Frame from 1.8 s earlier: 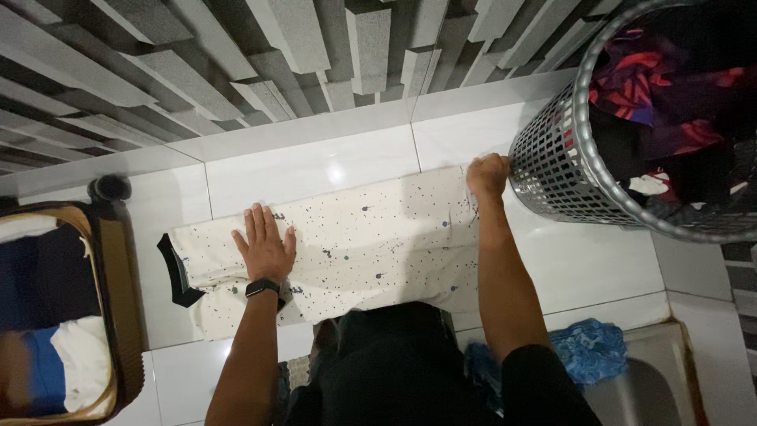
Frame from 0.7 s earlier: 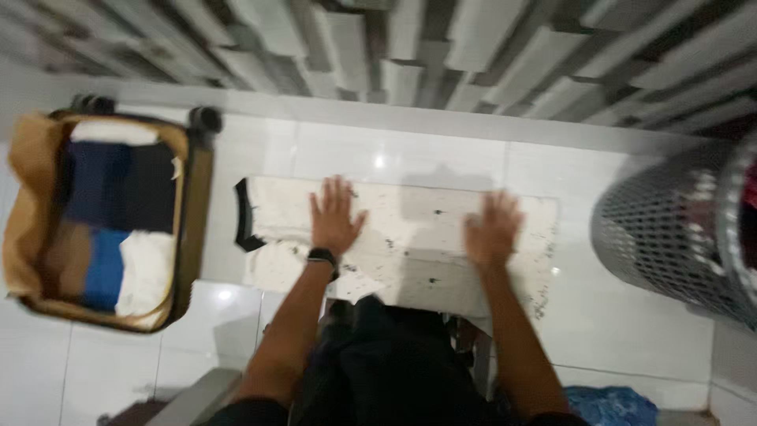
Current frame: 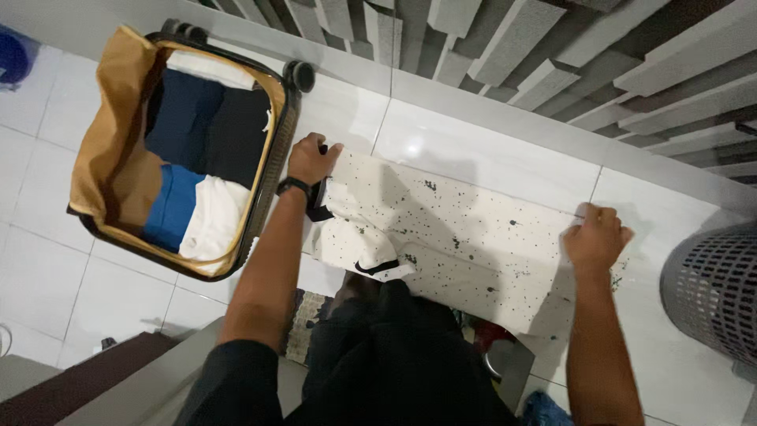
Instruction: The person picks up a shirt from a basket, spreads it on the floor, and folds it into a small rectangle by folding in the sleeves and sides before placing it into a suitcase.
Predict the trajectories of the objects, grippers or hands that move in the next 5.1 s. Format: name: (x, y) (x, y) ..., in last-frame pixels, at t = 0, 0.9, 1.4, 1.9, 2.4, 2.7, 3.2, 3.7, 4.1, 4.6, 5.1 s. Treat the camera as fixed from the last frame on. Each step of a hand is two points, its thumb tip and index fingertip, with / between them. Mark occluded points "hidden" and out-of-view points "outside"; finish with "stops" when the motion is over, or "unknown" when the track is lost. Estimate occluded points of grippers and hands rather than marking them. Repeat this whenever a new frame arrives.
white speckled shirt with black trim: (455, 243) (454, 248) (456, 252) (452, 254) (440, 253) (438, 249) (445, 246) (462, 242) (462, 246) (467, 251) (467, 257)
left hand: (340, 149)/(323, 142) (337, 154)/(325, 135) (361, 253)/(382, 227) (307, 262)/(309, 250) (324, 284)/(328, 254) (318, 278)/(321, 260) (331, 262)/(335, 255) (361, 176)/(356, 165) (360, 183)/(370, 169) (367, 176)/(377, 168) (362, 186)/(357, 168)
right hand: (580, 228)/(586, 215) (602, 226)/(623, 220) (430, 245)/(429, 226) (402, 251)/(394, 228) (359, 274)/(360, 257) (377, 267)/(374, 261) (384, 266)/(379, 260) (409, 198)/(415, 185) (414, 197)/(415, 183) (423, 188)/(433, 186) (421, 193)/(431, 189)

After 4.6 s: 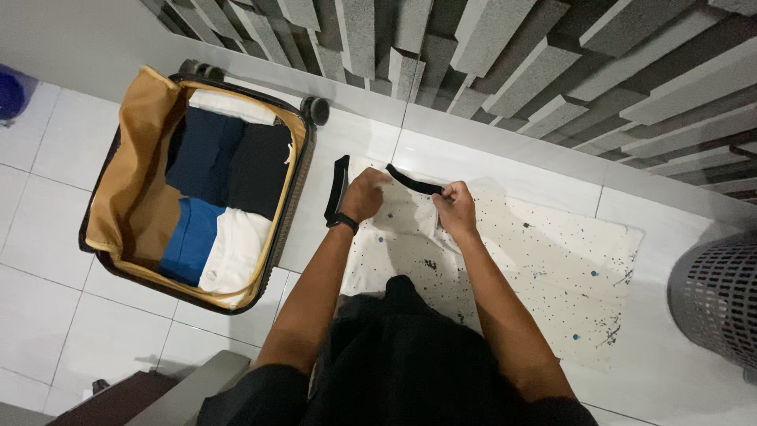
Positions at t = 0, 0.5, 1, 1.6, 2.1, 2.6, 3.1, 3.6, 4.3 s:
white speckled shirt with black trim: (480, 258) (482, 264) (487, 263) (493, 259) (505, 267) (517, 264) (519, 250) (524, 260) (525, 263)
left hand: (377, 188)/(386, 180) (375, 199)/(370, 182) (383, 199)/(375, 187) (396, 191)/(388, 177) (430, 202)/(414, 167) (478, 217)/(469, 180) (501, 224)/(490, 189) (508, 231)/(496, 194) (506, 236)/(494, 196)
right hand: (433, 197)/(442, 196) (432, 203)/(441, 198) (443, 197)/(440, 192) (444, 201)/(448, 189) (466, 223)/(487, 196) (582, 253)/(631, 250) (648, 247)/(701, 248) (676, 235)/(718, 221) (636, 234)/(677, 220)

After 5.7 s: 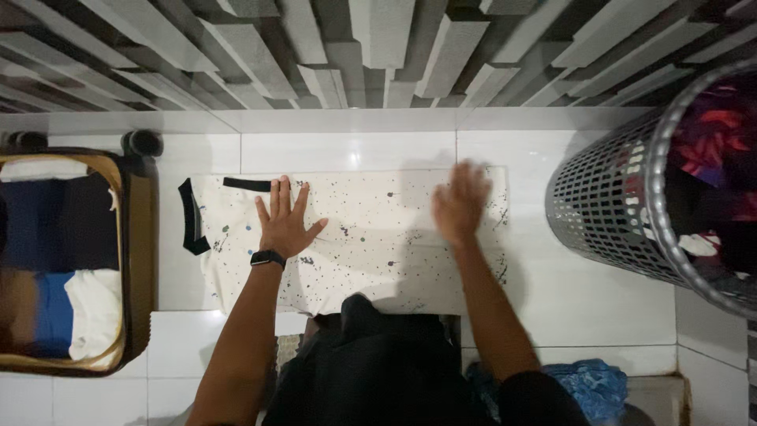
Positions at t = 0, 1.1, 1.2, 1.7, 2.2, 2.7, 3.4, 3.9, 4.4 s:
white speckled shirt with black trim: (352, 243) (360, 242) (360, 243) (357, 238) (360, 245) (370, 243) (369, 243) (364, 258) (349, 267)
left hand: (328, 220)/(305, 184) (247, 226)/(219, 207) (240, 232)/(206, 216) (224, 227)/(196, 216) (226, 183)/(212, 176) (224, 188)/(216, 182) (330, 207)/(303, 182) (313, 235)/(279, 212) (247, 299)/(198, 289)
right hand: (438, 188)/(459, 160) (473, 210)/(481, 190) (469, 208)/(482, 187) (461, 200)/(477, 180) (486, 180)/(486, 166) (508, 174)/(514, 164) (410, 190)/(423, 162) (464, 222)/(480, 197) (455, 259)/(460, 236)

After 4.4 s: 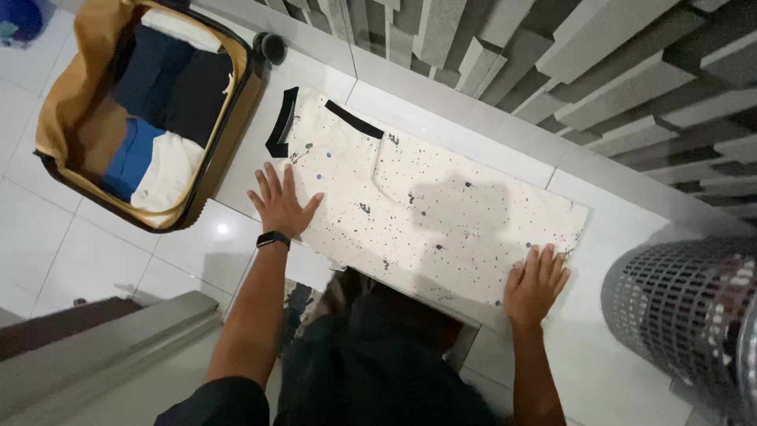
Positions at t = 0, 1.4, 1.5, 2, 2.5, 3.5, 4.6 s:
white speckled shirt with black trim: (420, 215) (450, 198) (447, 200) (451, 180) (446, 157) (446, 159) (433, 174)
left hand: (322, 195)/(288, 165) (322, 220)/(321, 218) (317, 222)/(320, 221) (294, 167)/(291, 160) (359, 100)/(344, 75) (333, 66)/(334, 60) (309, 112)/(297, 110)
right hand: (519, 262)/(535, 244) (520, 315)/(526, 307) (520, 311)/(526, 306) (572, 272)/(571, 264) (578, 215)/(587, 199) (595, 205)/(624, 196) (581, 220)/(601, 210)

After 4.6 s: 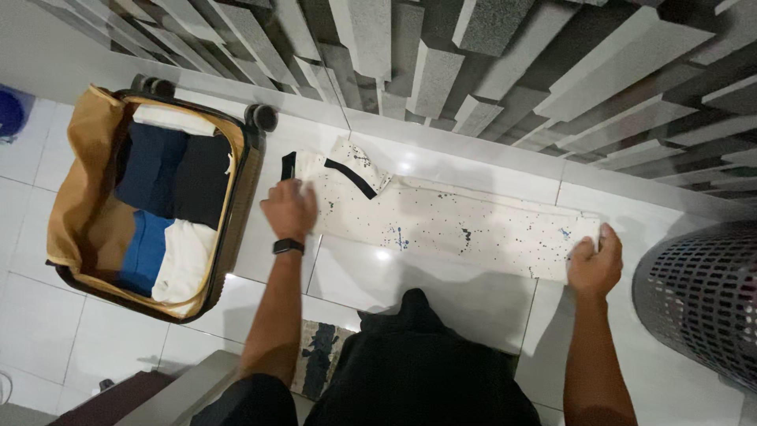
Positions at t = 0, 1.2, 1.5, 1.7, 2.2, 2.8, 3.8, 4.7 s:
white speckled shirt with black trim: (440, 221) (459, 212) (459, 213) (465, 213) (469, 211) (468, 208) (464, 210) (455, 215)
left hand: (310, 186)/(299, 185) (462, 225)/(458, 192) (485, 238)/(469, 193) (505, 240)/(495, 200) (509, 244)/(504, 208) (502, 240)/(498, 204) (483, 231)/(480, 199) (314, 215)/(294, 197)
right hand: (591, 238)/(607, 225) (522, 234)/(546, 214) (597, 258)/(628, 245) (583, 244)/(606, 221) (616, 209)/(620, 204) (630, 211)/(638, 202) (515, 230)/(521, 204) (500, 231)/(511, 206)

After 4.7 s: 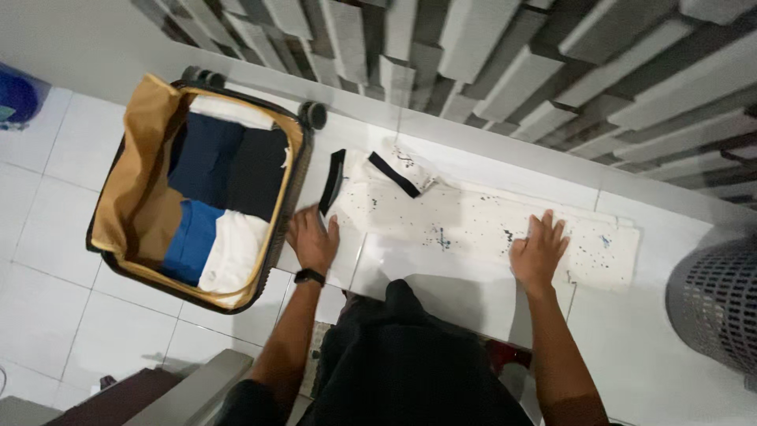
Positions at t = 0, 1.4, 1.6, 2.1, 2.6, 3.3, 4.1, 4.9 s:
white speckled shirt with black trim: (475, 224) (474, 220) (476, 223) (488, 235) (489, 234) (471, 229) (473, 227) (458, 232)
left hand: (336, 220)/(317, 201) (372, 165)/(379, 146) (380, 162)/(395, 149) (398, 133)/(403, 128) (387, 164)/(391, 152) (368, 197)/(359, 186) (368, 177)/(357, 152) (322, 228)/(316, 218)
right hand: (520, 240)/(532, 216) (414, 193)/(409, 182) (421, 182)/(422, 172) (466, 168)/(465, 162) (456, 207)/(458, 196) (432, 201)/(439, 203) (438, 194)/(448, 186) (378, 177)/(384, 176)

